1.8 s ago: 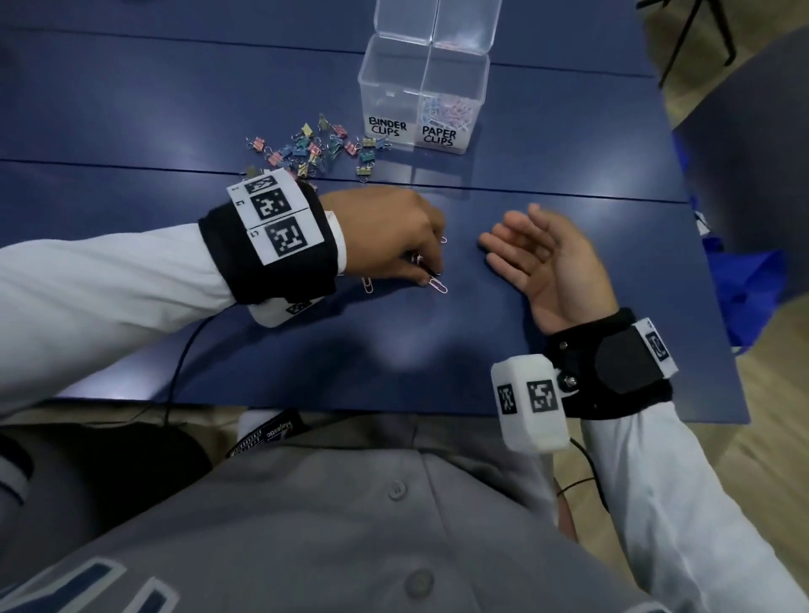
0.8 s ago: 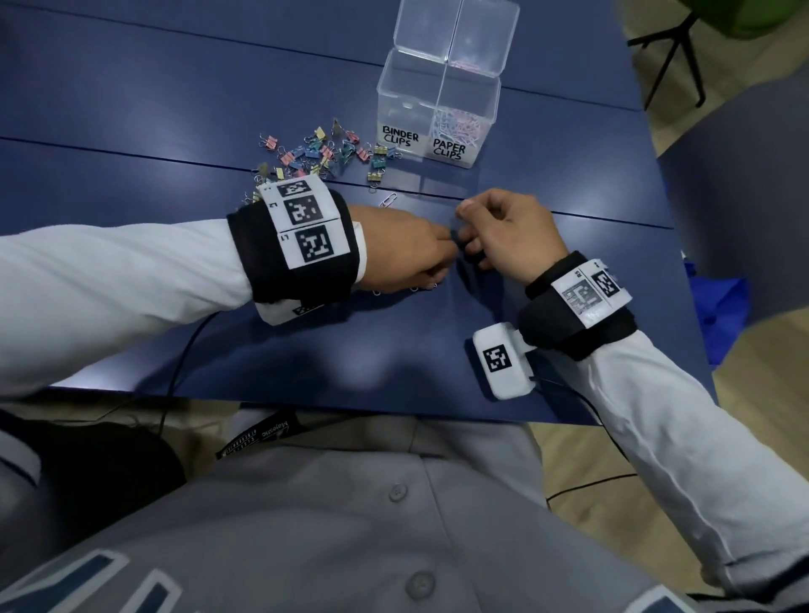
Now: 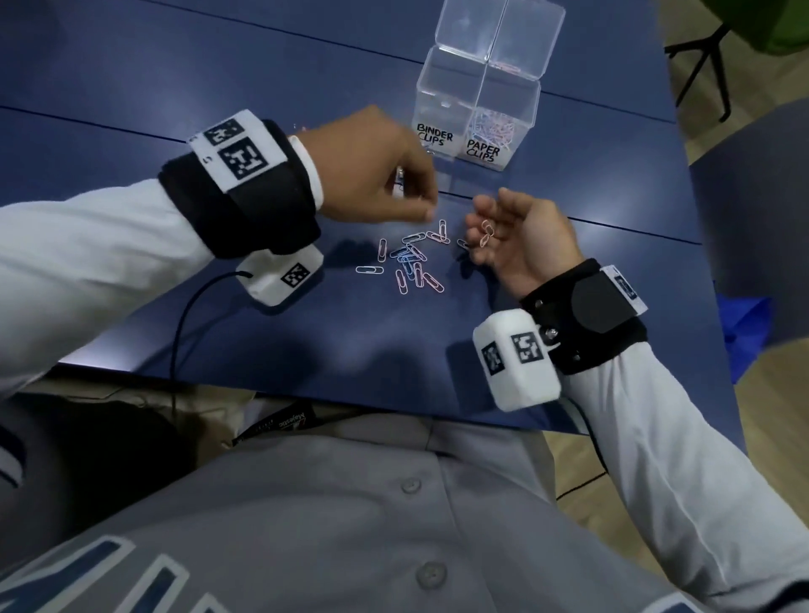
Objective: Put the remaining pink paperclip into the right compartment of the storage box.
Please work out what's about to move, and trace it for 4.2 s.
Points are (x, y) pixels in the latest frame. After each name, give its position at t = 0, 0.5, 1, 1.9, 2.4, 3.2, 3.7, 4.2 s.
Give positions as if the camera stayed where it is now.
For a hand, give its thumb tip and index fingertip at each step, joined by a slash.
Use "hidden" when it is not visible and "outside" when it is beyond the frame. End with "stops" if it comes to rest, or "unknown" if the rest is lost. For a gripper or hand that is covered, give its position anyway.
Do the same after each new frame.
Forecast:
bunch of pink paperclips: (487, 233) (486, 246) (479, 248) (508, 244) (502, 247) (487, 238) (487, 236) (500, 237)
left hand: (441, 214)/(435, 201) (423, 268)/(433, 255) (434, 238)/(439, 233) (447, 239)/(450, 226) (433, 252)/(428, 245) (449, 179)/(443, 174) (427, 200)/(418, 198) (494, 222)/(487, 214)
right hand: (495, 197)/(473, 207) (464, 200)/(460, 234) (472, 170)/(450, 231) (488, 208)/(484, 239) (481, 208)/(474, 238) (490, 186)/(467, 230) (478, 188)/(466, 225) (507, 162)/(474, 215)

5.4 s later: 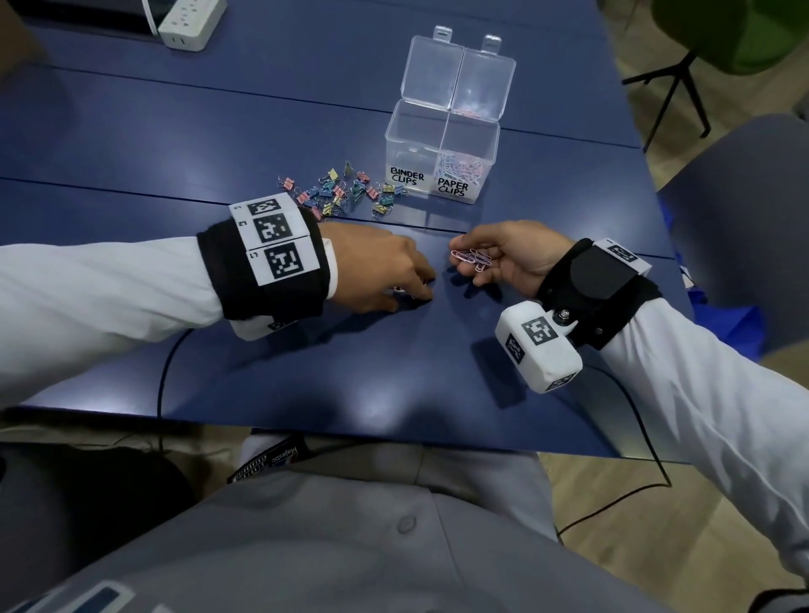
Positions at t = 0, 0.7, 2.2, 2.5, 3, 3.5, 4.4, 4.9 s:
bunch of pink paperclips: (471, 258) (454, 257) (450, 262) (450, 261) (446, 259) (452, 256) stops
left hand: (407, 301)/(434, 296) (377, 269)/(410, 270) (397, 252)/(400, 254) (391, 273)/(375, 255) (391, 266)/(379, 257) (453, 216)/(443, 220) (399, 268)/(392, 262) (412, 286)/(407, 260)
right hand: (454, 245)/(453, 250) (439, 237)/(434, 249) (434, 240)/(429, 253) (434, 239)/(429, 252) (439, 224)/(432, 242) (459, 198)/(430, 234) (449, 206)/(440, 227) (448, 207)/(437, 233)

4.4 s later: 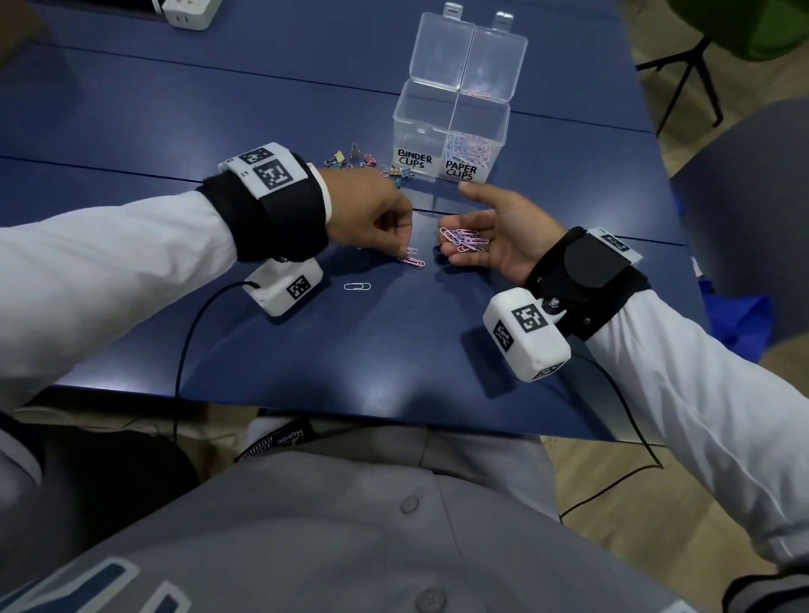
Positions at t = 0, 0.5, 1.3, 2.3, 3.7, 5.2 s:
bunch of pink paperclips: (465, 239) (465, 239) (465, 242) (432, 243) stops
pink paperclip: (413, 262) (419, 264) (435, 238) hidden hidden hidden
pale paperclip: (358, 287) (358, 287) (358, 287) (358, 287) (368, 284) (388, 270)
left hand: (406, 251)/(399, 245) (419, 269)/(414, 243) (430, 238)/(419, 231) (339, 235)/(356, 226) (367, 286)/(374, 263) (383, 266)/(382, 261)
right hand: (457, 188)/(447, 211) (456, 189)/(444, 216) (460, 177)/(442, 218) (421, 179)/(407, 231) (416, 188)/(406, 224) (438, 170)/(412, 233)

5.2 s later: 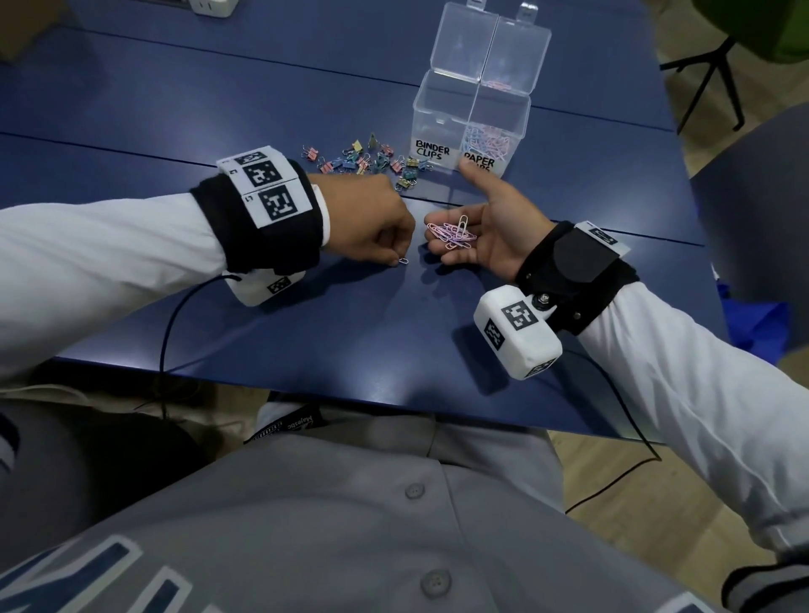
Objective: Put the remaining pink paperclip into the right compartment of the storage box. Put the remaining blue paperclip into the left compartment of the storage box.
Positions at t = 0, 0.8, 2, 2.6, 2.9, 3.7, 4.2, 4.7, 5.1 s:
bunch of pink paperclips: (451, 234) (432, 239) (515, 112) hidden hidden (485, 140) stops
pale paperclip: (402, 260) (318, 287) hidden hidden hidden hidden hidden hidden hidden
left hand: (398, 255)/(397, 251) (339, 265)/(318, 253) (368, 209)/(368, 192) (342, 200)/(342, 187) (297, 209)/(303, 177) (305, 219)/(289, 194) (285, 205)/(293, 194) (286, 174)/(299, 176) (293, 166)/(292, 175)
right hand: (457, 160)/(428, 224) (433, 166)/(419, 204) (518, 57)/(490, 98) (470, 3)/(492, 83) (380, 161)/(386, 161) (340, 240)/(341, 232) (369, 198)/(354, 198) (381, 168)/(394, 182) (341, 194)/(362, 189)

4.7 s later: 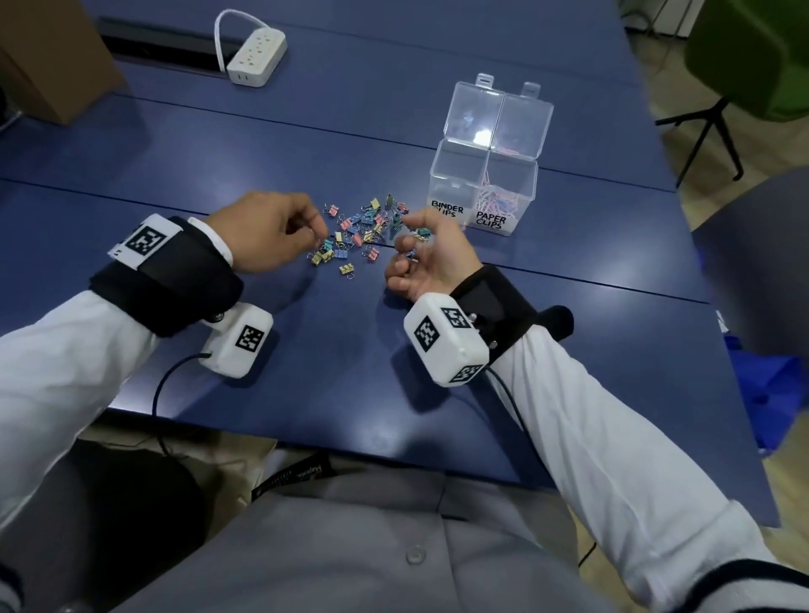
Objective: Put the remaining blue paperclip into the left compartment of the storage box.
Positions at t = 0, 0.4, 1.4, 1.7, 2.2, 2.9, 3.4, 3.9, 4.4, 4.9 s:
blue binder clip: hidden hidden hidden hidden hidden (372, 297) (377, 295) (375, 290) (384, 278) (429, 244)
yellow binder clip: (346, 269) (346, 269) (346, 269) (346, 269) (346, 269) (346, 269) (385, 303) hidden hidden hidden
left hand: (310, 234)/(323, 236) (318, 227)/(316, 234) (337, 273)/(323, 252) (335, 259)/(327, 249) (357, 262)/(358, 254) (349, 296)/(366, 271) (371, 294)/(368, 281) (365, 292)/(365, 287) (376, 265)/(370, 269) (425, 223)/(415, 229)
right hand: (400, 231)/(412, 244) (361, 253)/(381, 250) (334, 279)/(359, 262) (353, 257)/(370, 270) (434, 248)/(418, 252) (378, 301)/(397, 295) (382, 305)/(396, 298) (393, 303)/(394, 297) (404, 269)/(418, 277) (430, 240)/(444, 251)

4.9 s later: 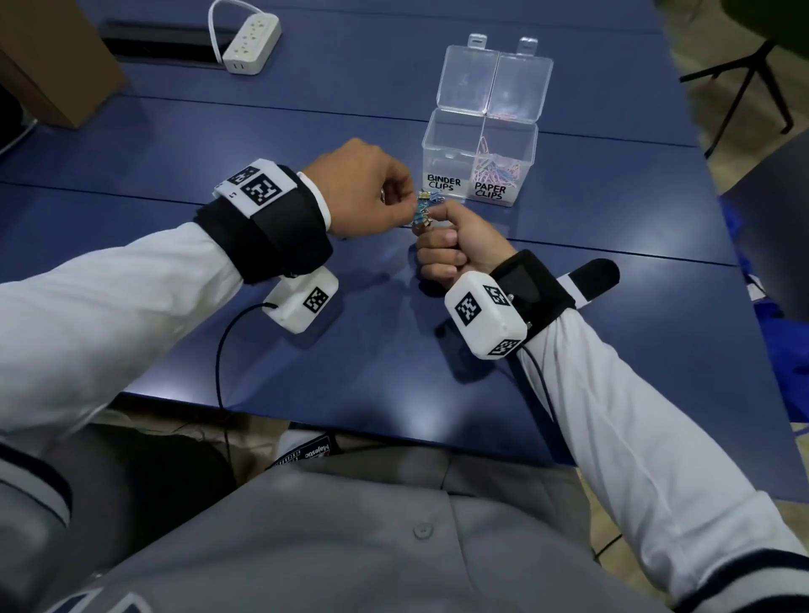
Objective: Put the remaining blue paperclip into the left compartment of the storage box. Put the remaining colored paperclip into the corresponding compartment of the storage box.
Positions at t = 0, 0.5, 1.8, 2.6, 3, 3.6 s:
blue binder clip: (418, 217) (449, 210) (446, 226) hidden hidden hidden
yellow binder clip: hidden (443, 221) hidden (471, 140) stops
left hand: (414, 196)/(405, 204) (440, 200)/(430, 204) (445, 245)/(453, 228) (456, 131)/(468, 102) (325, 246)/(313, 218) (325, 261)/(326, 229)
right hand: (424, 214)/(438, 225) (442, 219)/(430, 218) (510, 154)/(412, 187) (478, 180)/(438, 210) (472, 223)/(486, 236) (535, 221)/(533, 235)

